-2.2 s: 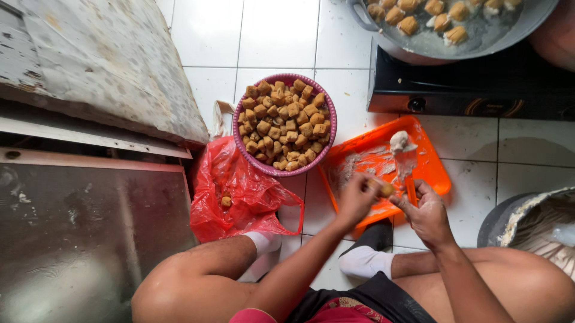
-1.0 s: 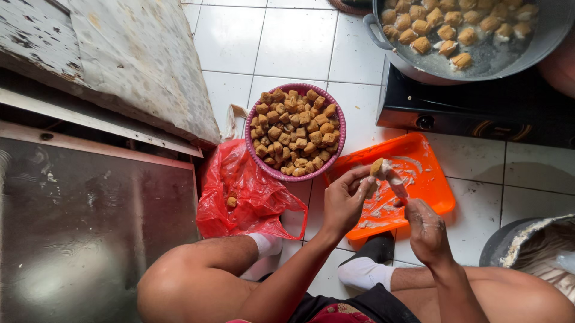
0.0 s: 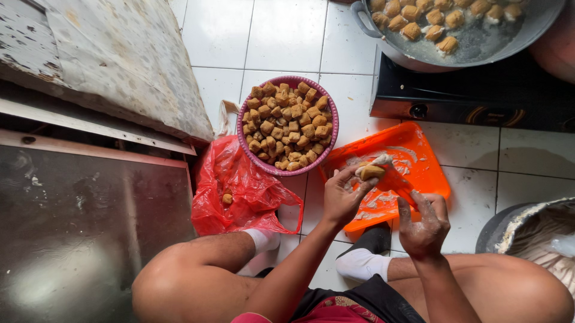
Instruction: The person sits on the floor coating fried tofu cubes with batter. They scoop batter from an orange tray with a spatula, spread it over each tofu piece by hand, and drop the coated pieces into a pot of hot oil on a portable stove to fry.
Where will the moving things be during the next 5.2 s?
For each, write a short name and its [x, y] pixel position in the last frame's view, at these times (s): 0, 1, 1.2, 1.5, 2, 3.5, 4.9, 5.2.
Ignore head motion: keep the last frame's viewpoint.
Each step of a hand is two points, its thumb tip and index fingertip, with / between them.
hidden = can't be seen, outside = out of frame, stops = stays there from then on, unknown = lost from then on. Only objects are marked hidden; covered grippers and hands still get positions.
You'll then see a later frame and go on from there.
orange plastic spatula: [400, 184] [395, 189] [408, 177] [443, 171] [434, 173] [357, 209] [425, 170] [443, 177]
fried tofu cube: [370, 172] [371, 171] [361, 176] [387, 156] hidden hidden hidden hidden
left hand: [376, 184]/[370, 167] [366, 178]/[367, 165] [359, 183]/[363, 179] [384, 154]/[391, 166] [328, 130]/[309, 107] [299, 173]/[280, 153] [399, 215]/[391, 202] [419, 215]/[412, 193]
right hand: [401, 199]/[413, 192] [405, 202]/[407, 195] [417, 197]/[411, 195] [447, 190]/[432, 188] [439, 187]/[422, 187] [361, 216]/[359, 223] [401, 195]/[406, 196] [428, 208]/[429, 205]

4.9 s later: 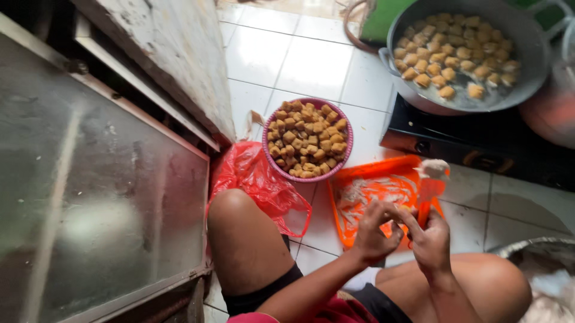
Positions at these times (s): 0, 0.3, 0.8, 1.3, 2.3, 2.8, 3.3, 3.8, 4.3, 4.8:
orange plastic spatula: [428, 193] [444, 198] [460, 188] [435, 206] [435, 213] [453, 211] [473, 202] [499, 209] [445, 203] [359, 223]
fried tofu cube: hidden [425, 219] [438, 228] [412, 177] [396, 189] [393, 170] [384, 193] hidden hidden hidden
left hand: [402, 228]/[396, 215] [420, 228]/[416, 209] [427, 225]/[434, 223] [403, 185]/[404, 178] [408, 198]/[399, 183] [397, 174]/[393, 162] [383, 202]/[387, 197] [424, 107]/[408, 116] [335, 210]/[331, 203] [341, 239]/[342, 229]
right hand: [404, 212]/[408, 215] [429, 222]/[429, 221] [449, 224]/[446, 220] [453, 229]/[433, 219] [450, 239]/[466, 222] [467, 238]/[480, 224] [487, 233]/[473, 230] [507, 240]/[486, 236] [465, 222]/[461, 220] [369, 233]/[364, 224]

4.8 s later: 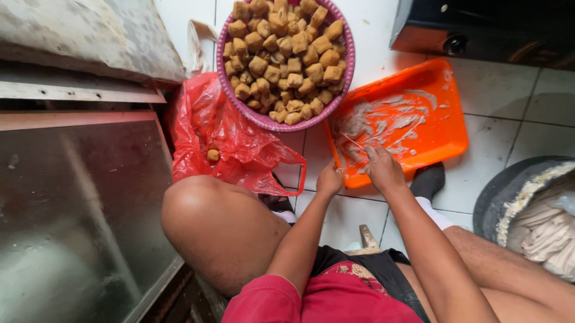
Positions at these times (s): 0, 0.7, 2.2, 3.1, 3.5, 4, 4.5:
orange plastic spatula: [359, 148] [353, 162] [529, 125] [484, 141] [512, 125] [501, 145] [477, 147]
fried tofu cube: hidden hidden [473, 180] [449, 151] [448, 138] [437, 141] [420, 145]
left hand: [340, 168]/[339, 154] [338, 173]/[335, 162] [467, 186]/[472, 173] [433, 166]/[448, 134] [435, 166]/[440, 119] [445, 159]/[443, 120] [436, 156]/[433, 129]
right hand: [372, 159]/[366, 148] [355, 168]/[351, 164] [491, 184]/[481, 161] [505, 169]/[498, 154] [532, 162]/[540, 134] [537, 180]/[567, 150] [497, 180]/[510, 156]

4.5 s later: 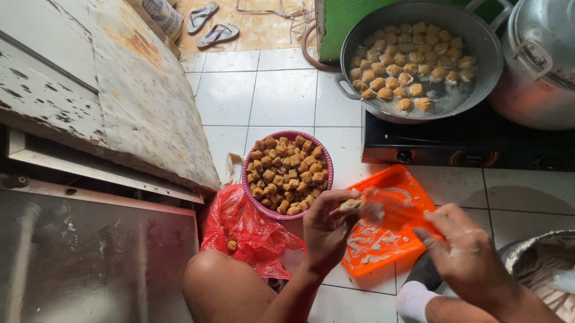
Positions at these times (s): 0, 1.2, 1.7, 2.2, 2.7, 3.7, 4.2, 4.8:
orange plastic spatula: [402, 214] [455, 203] [367, 233] [354, 260] [355, 247] [497, 249] [433, 205] [436, 202]
fried tofu cube: hidden hidden hidden hidden hidden hidden [392, 215] [405, 226]
left hand: [361, 212]/[355, 196] [331, 223]/[331, 216] [349, 259]/[338, 245] [353, 269]/[351, 254] [346, 265]/[343, 254] [265, 202]/[259, 196] [394, 220]/[384, 214] [400, 232]/[399, 218]
right hand: [420, 234]/[425, 218] [464, 220]/[450, 216] [381, 241]/[377, 234] [363, 268]/[357, 255] [361, 250]/[354, 254] [505, 288]/[506, 273] [422, 245]/[429, 233] [422, 237]/[424, 228]

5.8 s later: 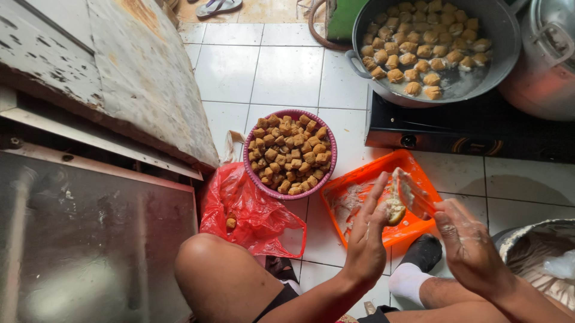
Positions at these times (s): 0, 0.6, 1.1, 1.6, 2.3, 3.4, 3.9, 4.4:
orange plastic spatula: [417, 197] [435, 202] [415, 218] [439, 213] [509, 199] [485, 209] [475, 201] [474, 196]
fried tofu cube: [394, 210] [390, 203] [370, 186] [356, 190] hidden hidden hidden hidden
left hand: [383, 207]/[385, 177] [400, 220]/[400, 188] [366, 190]/[364, 181] [365, 204]/[359, 193] [372, 155]/[363, 138] [335, 177]/[335, 172] [442, 253]/[432, 250] [429, 231]/[434, 227]
right hand: [440, 214]/[429, 210] [462, 221]/[475, 209] [438, 232]/[445, 217] [456, 220]/[432, 244] [532, 216]/[485, 232] [474, 238]/[468, 238] [451, 244]/[450, 229] [455, 229]/[447, 228]

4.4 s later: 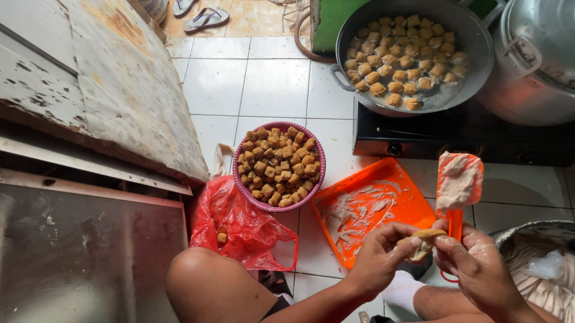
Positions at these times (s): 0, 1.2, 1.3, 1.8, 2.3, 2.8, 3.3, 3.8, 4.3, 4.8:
orange plastic spatula: [456, 205] [440, 214] [440, 215] [406, 231] [385, 229] [444, 205] [457, 208] [367, 220] [353, 258] [344, 241]
fried tofu cube: [426, 239] [406, 216] [401, 214] [375, 192] [358, 193] [370, 173] hidden hidden hidden hidden
left hand: [415, 241]/[420, 236] [405, 231]/[395, 188] [409, 232]/[401, 195] [367, 205]/[369, 180] [363, 204]/[359, 186] [371, 183]/[368, 174] [328, 207]/[331, 200] [333, 247]/[327, 239] [342, 262]/[343, 247] [329, 244]/[326, 228]
right hand: [440, 238]/[433, 236] [451, 235]/[455, 225] [451, 239]/[460, 226] [429, 250]/[438, 234] [425, 259]/[407, 250] [456, 228]/[439, 235] [465, 233]/[446, 238] [390, 231]/[378, 220] [358, 265]/[349, 245] [350, 244]/[345, 248]

